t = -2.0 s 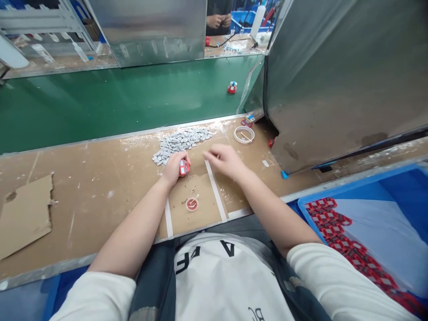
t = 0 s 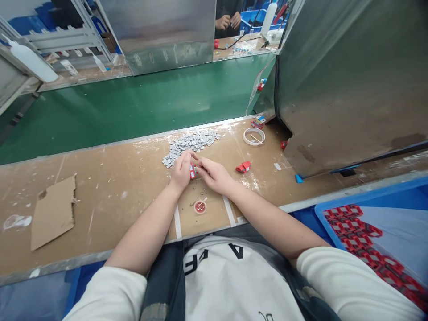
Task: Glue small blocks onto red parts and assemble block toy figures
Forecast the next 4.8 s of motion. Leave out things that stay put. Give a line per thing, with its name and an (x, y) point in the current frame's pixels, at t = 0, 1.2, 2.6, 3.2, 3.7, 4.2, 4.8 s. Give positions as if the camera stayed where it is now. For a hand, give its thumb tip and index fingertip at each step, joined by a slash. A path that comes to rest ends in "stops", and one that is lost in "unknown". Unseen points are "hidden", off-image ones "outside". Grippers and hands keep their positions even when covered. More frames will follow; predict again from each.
left hand: (189, 152)/(195, 160) (192, 166)/(201, 164) (189, 152)/(195, 161) (199, 174)/(199, 164) (199, 177)/(199, 165) (200, 172)/(200, 164) (201, 172)/(199, 163)
right hand: (196, 169)/(198, 172) (195, 181)/(201, 185) (199, 169)/(202, 174) (202, 172)/(204, 175) (203, 173)/(206, 178) (204, 171)/(206, 174) (203, 172)/(206, 173)

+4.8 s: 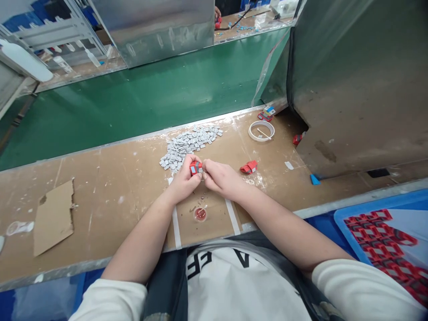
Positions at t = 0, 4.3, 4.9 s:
red toy body: (196, 168) (180, 164) (198, 163)
left hand: (201, 176)/(198, 166) (181, 154)/(185, 158) (194, 156)/(199, 155)

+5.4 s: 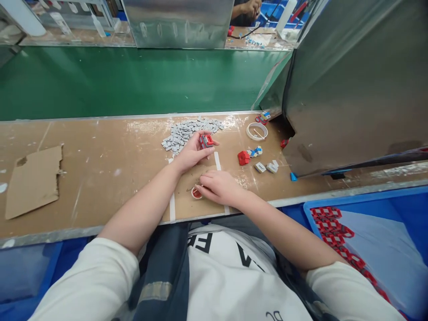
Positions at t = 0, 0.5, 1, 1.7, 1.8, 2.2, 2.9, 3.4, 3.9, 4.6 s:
red toy body: (206, 141) (208, 148) (211, 155) (213, 153) (213, 154) stops
thin wooden glue stick: (199, 187) (204, 185) (225, 152) (221, 155) (222, 155) (223, 154) (221, 167) (201, 187) (225, 158) (223, 155)
left hand: (217, 150)/(211, 136) (216, 160)/(216, 144) (219, 166)/(218, 151) (219, 164)/(220, 151) (219, 165)/(220, 152) stops
right hand: (196, 186)/(205, 191) (203, 180)/(216, 186) (231, 143)/(238, 157) (225, 149)/(232, 159) (225, 148)/(232, 159) (225, 148)/(233, 159) (225, 159)/(231, 170) (198, 187)/(212, 192) (231, 152)/(237, 166) (226, 149)/(233, 162)

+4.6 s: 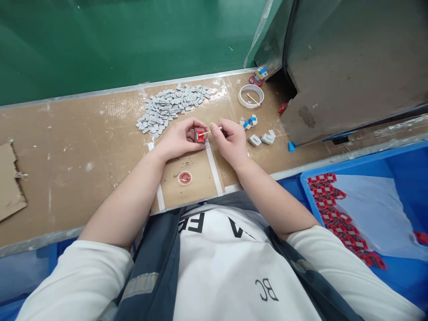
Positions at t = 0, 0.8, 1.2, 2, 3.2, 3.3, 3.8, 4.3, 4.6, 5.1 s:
red toy body: (199, 136) (199, 134) (198, 135) (199, 136) (199, 137) (199, 135) (197, 131) (195, 125) (193, 126) (191, 125)
thin wooden glue stick: (208, 132) (210, 136) (211, 135) (212, 129) (213, 131) (213, 133) (190, 174) stops
white and blue toy head block: (255, 140) (255, 140) (255, 140) (255, 140) (255, 140) (255, 140) (255, 140) (251, 139) (226, 133) (204, 122)
left hand: (207, 148)/(205, 131) (207, 147)/(206, 129) (205, 147)/(206, 130) (205, 149)/(206, 132) (205, 147)/(205, 132) (205, 147)/(205, 130) (206, 144)/(204, 125) (205, 137)/(202, 117) (202, 137)/(199, 116) (195, 133)/(193, 115)
right hand: (210, 124)/(222, 139) (210, 127)/(225, 141) (213, 124)/(227, 140) (216, 122)/(226, 137) (217, 123)/(227, 138) (217, 128)/(226, 142) (187, 178)/(199, 170) (249, 143)/(252, 138) (223, 141)/(222, 133) (202, 131)/(196, 118)

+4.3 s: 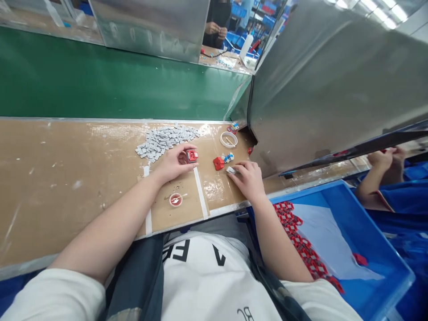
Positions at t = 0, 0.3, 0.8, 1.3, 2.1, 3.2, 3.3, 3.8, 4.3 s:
red toy body: (190, 156) (189, 157) (186, 155) (190, 157) (186, 154) (186, 165) (186, 164) (197, 186) (258, 216)
white and blue toy head block: (231, 170) (213, 164) (196, 155) (193, 155) (190, 155) (189, 154) (190, 153) (207, 172) (355, 217)
left hand: (197, 166)/(195, 150) (195, 166)/(194, 150) (189, 162)/(189, 148) (190, 164)/(191, 151) (187, 161)/(191, 141) (187, 149)/(196, 151) (186, 148)/(193, 149) (205, 197)/(187, 176) (279, 233)/(242, 193)
right hand: (230, 173)/(231, 169) (212, 170)/(211, 164) (197, 161)/(192, 151) (193, 159)/(188, 150) (194, 150)/(186, 151) (186, 170)/(185, 152) (187, 168)/(186, 152) (197, 191)/(200, 174) (254, 217)/(263, 186)

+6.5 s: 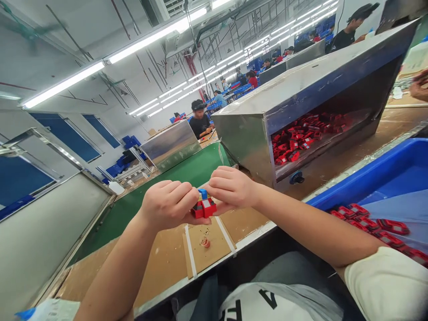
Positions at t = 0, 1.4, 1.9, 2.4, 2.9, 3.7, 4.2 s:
red toy body: (204, 209) (195, 204) (198, 196) (188, 188) (188, 179) (194, 174) (192, 172)
white and blue toy head block: (203, 194) (194, 193) (195, 189) (187, 184) (187, 176) (192, 170) (191, 169)
left hand: (212, 215)/(190, 203) (206, 213)/(190, 199) (202, 202)/(199, 188) (191, 192)/(189, 185) (189, 183)/(187, 177) (198, 178)/(196, 175) (187, 184)/(183, 182)
right hand: (206, 217)/(206, 194) (201, 211)/(204, 195) (202, 199)/(205, 189) (236, 216)/(238, 216) stops

